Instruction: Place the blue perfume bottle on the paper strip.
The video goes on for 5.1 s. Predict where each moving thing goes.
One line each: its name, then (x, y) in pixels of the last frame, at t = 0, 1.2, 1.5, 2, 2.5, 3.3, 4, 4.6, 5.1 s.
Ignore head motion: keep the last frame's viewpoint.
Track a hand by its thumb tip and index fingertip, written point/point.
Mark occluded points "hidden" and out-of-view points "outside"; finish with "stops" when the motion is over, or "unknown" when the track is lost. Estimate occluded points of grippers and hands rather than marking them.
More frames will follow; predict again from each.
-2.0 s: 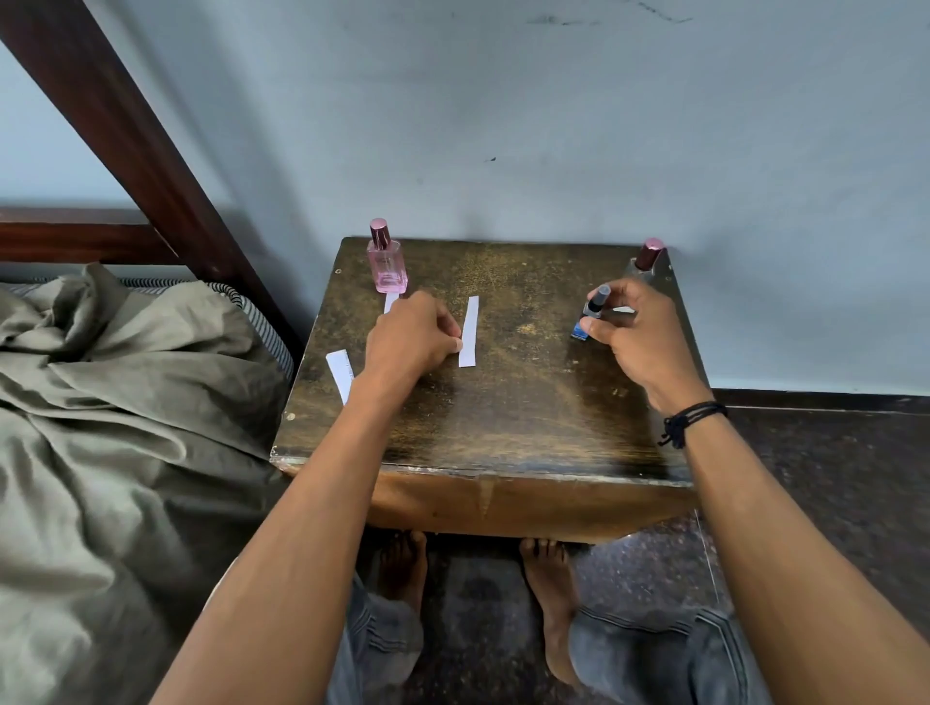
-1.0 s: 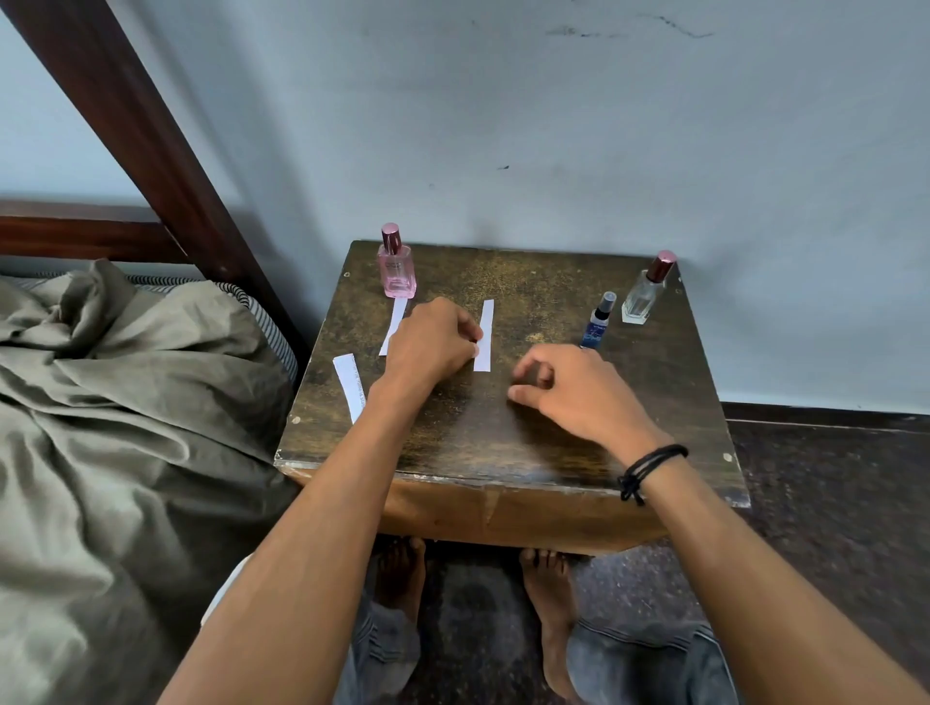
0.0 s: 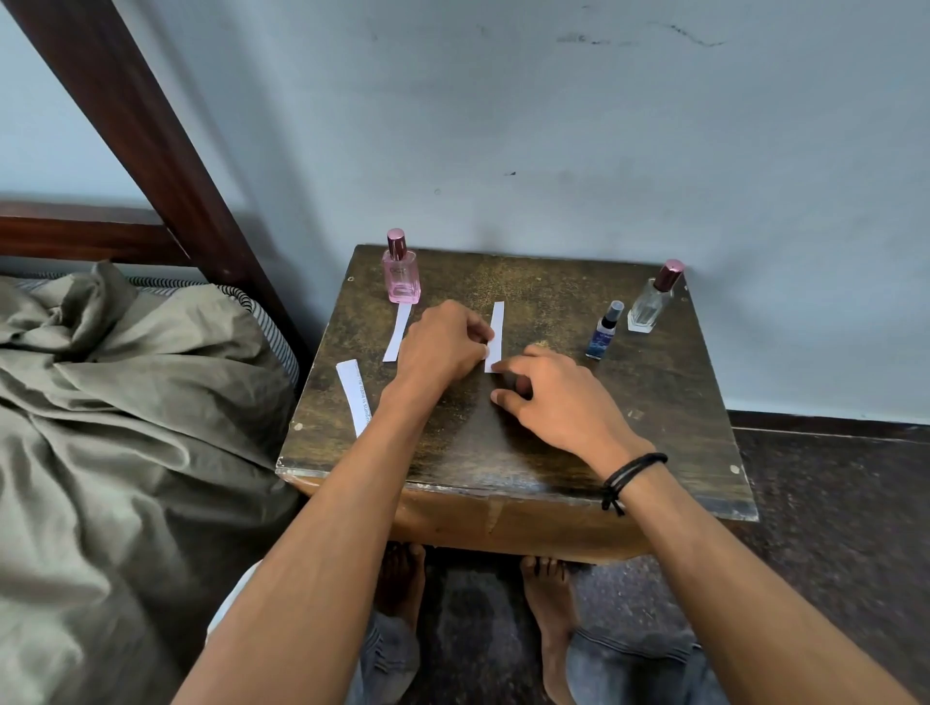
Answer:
small blue perfume bottle: (604, 331) (604, 331) (604, 330) (578, 320) (518, 274) (503, 280) stops
left hand: (479, 353)/(494, 336) (477, 344)/(487, 328) (479, 343)/(489, 328) (474, 333)/(485, 327) (475, 312)/(496, 293) (461, 332)/(498, 289) (463, 332)/(488, 293) (455, 344)/(500, 340) (465, 319)/(485, 299)
right hand: (490, 387)/(490, 359) (585, 364)/(608, 329) (587, 351)/(598, 341) (559, 342)/(568, 331) (510, 301)/(514, 287) (503, 300)/(501, 285) (509, 312)/(508, 283) (545, 315)/(535, 292) (515, 315)/(525, 291)

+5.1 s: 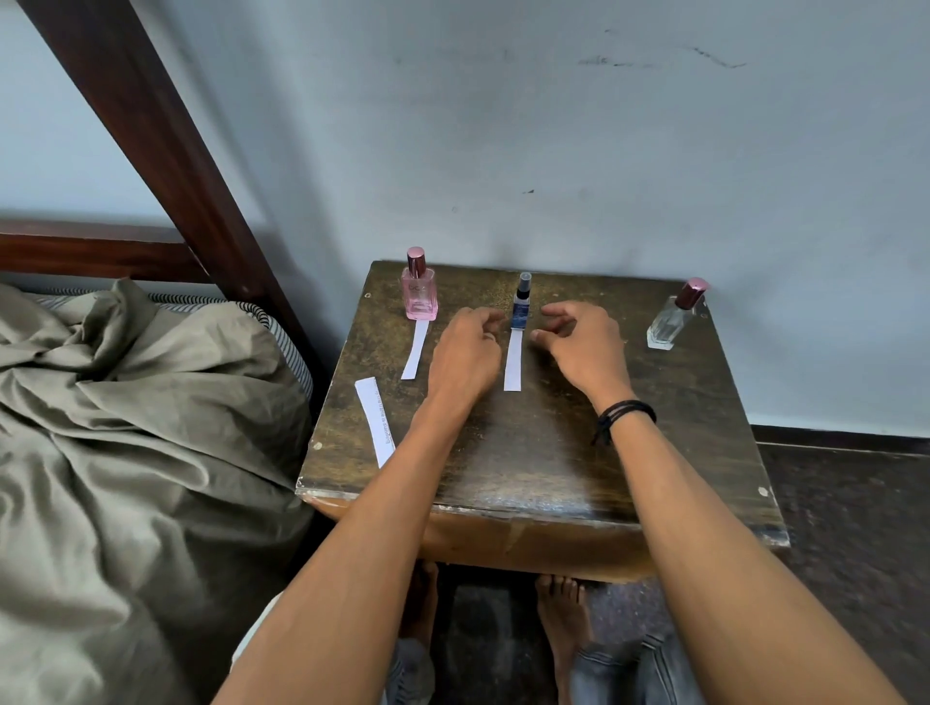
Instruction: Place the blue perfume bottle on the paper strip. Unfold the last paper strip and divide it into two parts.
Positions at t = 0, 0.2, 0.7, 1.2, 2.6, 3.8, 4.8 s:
left hand: (484, 336)/(504, 316) (489, 347)/(504, 317) (494, 348)/(510, 317) (499, 346)/(510, 316) (485, 325)/(512, 319) (309, 350)/(347, 352) (343, 392)/(361, 374)
right hand: (533, 332)/(544, 307) (522, 326)/(530, 301) (524, 322)/(528, 306) (525, 319)/(527, 305) (537, 330)/(539, 309) (473, 385)/(473, 386) (377, 462)/(372, 424)

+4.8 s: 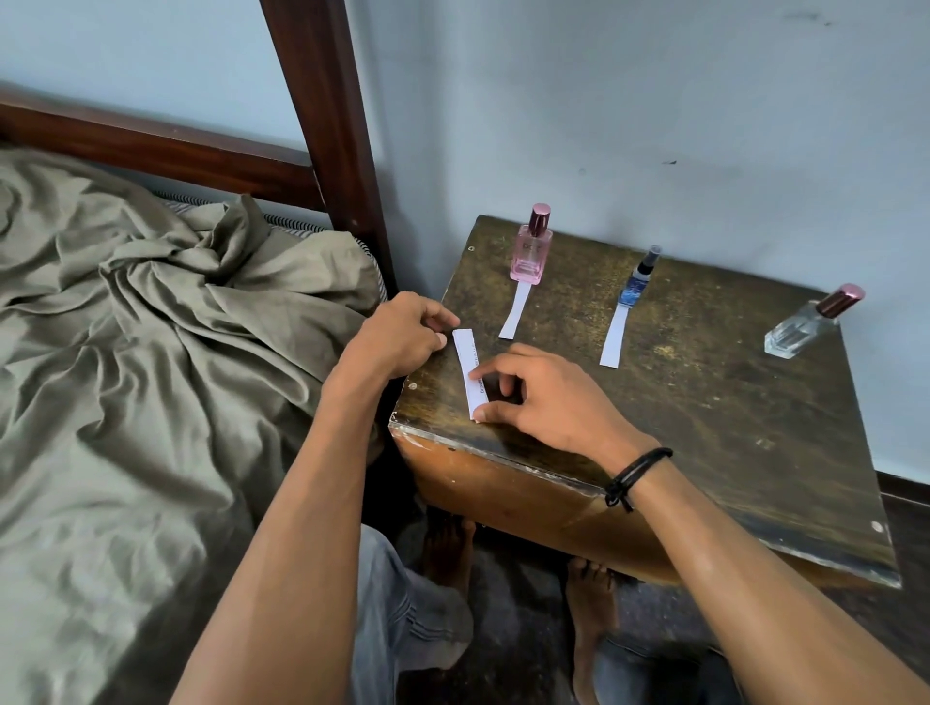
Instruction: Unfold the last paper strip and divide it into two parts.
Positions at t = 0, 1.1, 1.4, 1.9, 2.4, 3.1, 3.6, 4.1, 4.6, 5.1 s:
single white paper strip: (469, 372) (501, 338) (500, 333) (499, 331) (516, 330) (580, 297) (582, 305) (586, 332) (652, 381) (707, 390)
stack of white paper strips: (471, 375) (480, 380) (484, 387) (482, 390) (472, 390) (480, 383) (488, 386) stops
left hand: (442, 339)/(460, 324) (485, 345)/(478, 323) (484, 344)/(482, 332) (487, 344)/(482, 335) (484, 349)/(485, 338) (479, 345)/(482, 334) (532, 289)/(526, 335) (558, 314)/(553, 308) (635, 333)/(628, 331) (658, 371)/(663, 365)
right hand: (471, 412)/(468, 375) (508, 341)/(500, 334) (519, 330)/(513, 320) (518, 340)/(512, 318) (535, 317)/(528, 321) (610, 286)/(603, 288) (609, 294)/(603, 290) (634, 351)/(627, 342) (696, 414)/(681, 407) (754, 398)/(747, 403)

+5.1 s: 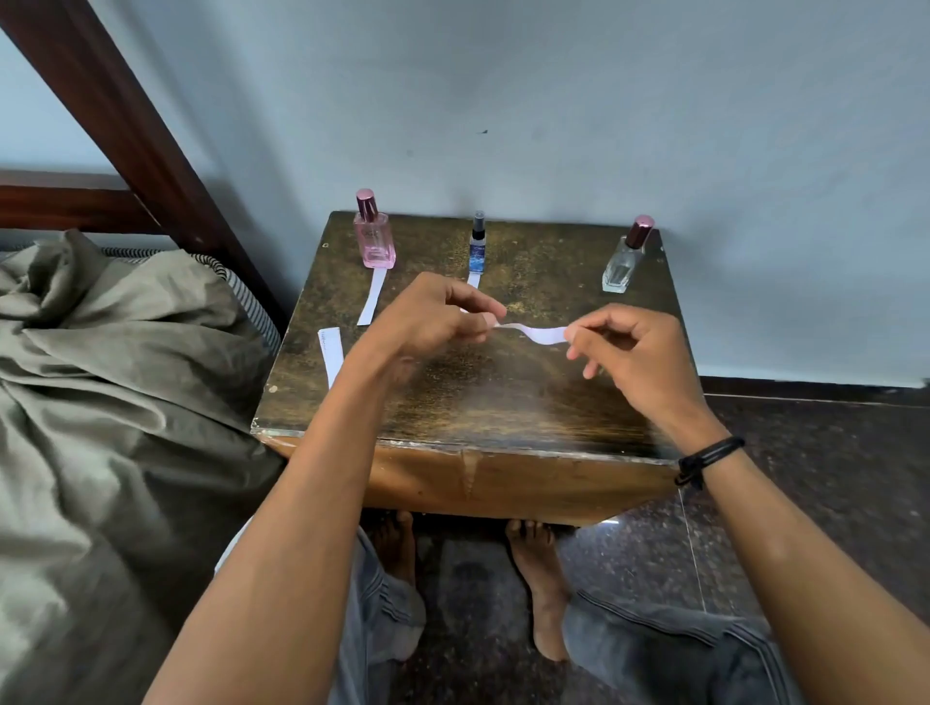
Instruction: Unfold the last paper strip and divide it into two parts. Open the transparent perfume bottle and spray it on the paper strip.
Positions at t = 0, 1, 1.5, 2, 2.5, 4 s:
clear glass perfume bottle: (622, 266) (622, 266) (622, 266) (622, 266) (627, 261) (545, 312)
metallic pink bottle cap: (639, 231) (639, 231) (639, 231) (639, 231) (639, 232) (513, 274)
single white paper strip: (533, 333) (530, 362) (532, 370) stops
left hand: (492, 326)/(498, 319) (504, 325)/(510, 321) (501, 325)/(507, 318) (507, 314)/(510, 314) (517, 312)/(518, 314) (517, 276)/(516, 253)
right hand: (573, 332)/(568, 337) (551, 391)/(576, 395) (574, 351)/(588, 365) (622, 309)/(631, 318) (601, 259)/(643, 238) (519, 320)/(523, 278)

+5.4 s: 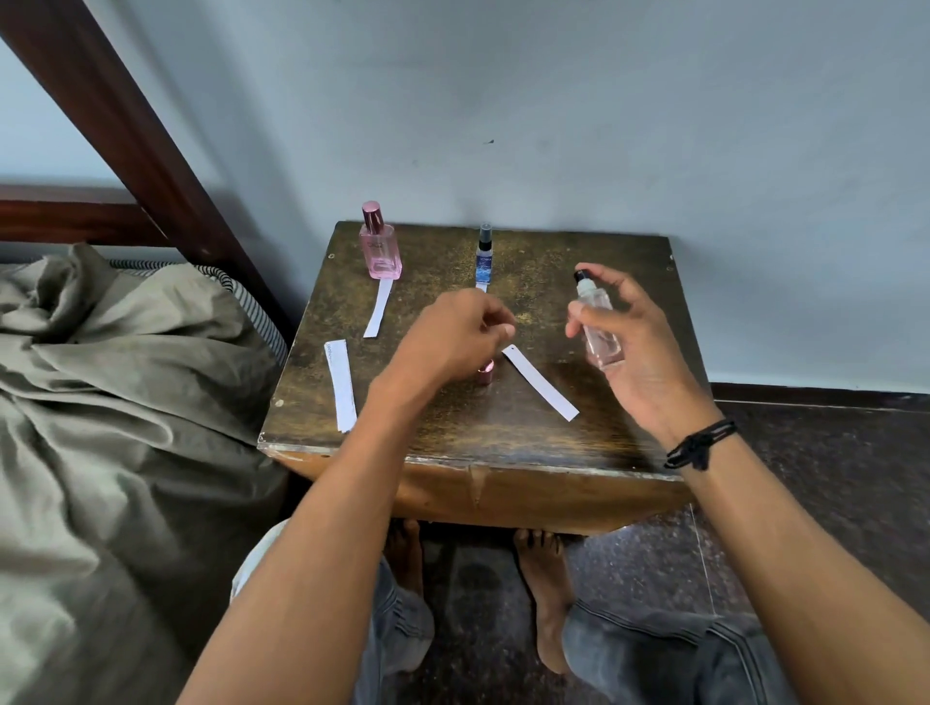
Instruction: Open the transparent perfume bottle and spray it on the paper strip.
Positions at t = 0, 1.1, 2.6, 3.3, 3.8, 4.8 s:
clear glass perfume bottle: (599, 324) (640, 337) (592, 343) (568, 361) (588, 362) (601, 363)
single white paper strip: (539, 382) (548, 386) (542, 362) (537, 356) (548, 364) (553, 362)
left hand: (510, 327)/(513, 326) (512, 345)/(527, 344) (519, 322)/(526, 314) stops
right hand: (568, 311)/(575, 269) (633, 294)/(609, 288) (572, 330)/(560, 307) (545, 362)/(536, 333) (569, 337)/(554, 323) (581, 329)/(561, 318)

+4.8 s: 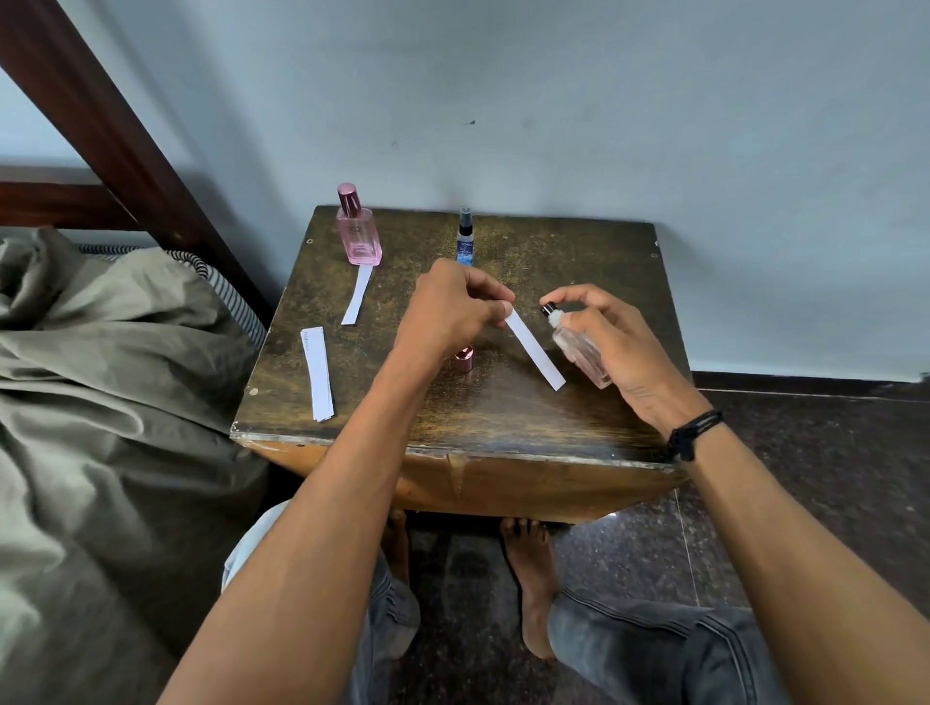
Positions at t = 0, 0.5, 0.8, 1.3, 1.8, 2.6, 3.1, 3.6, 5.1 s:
clear glass perfume bottle: (580, 349) (549, 344) (550, 344) (557, 342) (555, 354) (551, 354) (559, 345) (591, 349) (582, 324)
right hand: (561, 315)/(542, 304) (530, 341)/(521, 318) (530, 344)/(521, 323) (540, 341)/(528, 315) (537, 361)/(522, 339) (534, 357)/(520, 334) (543, 349)/(528, 325) (568, 353)/(554, 334) (571, 312)/(573, 284)

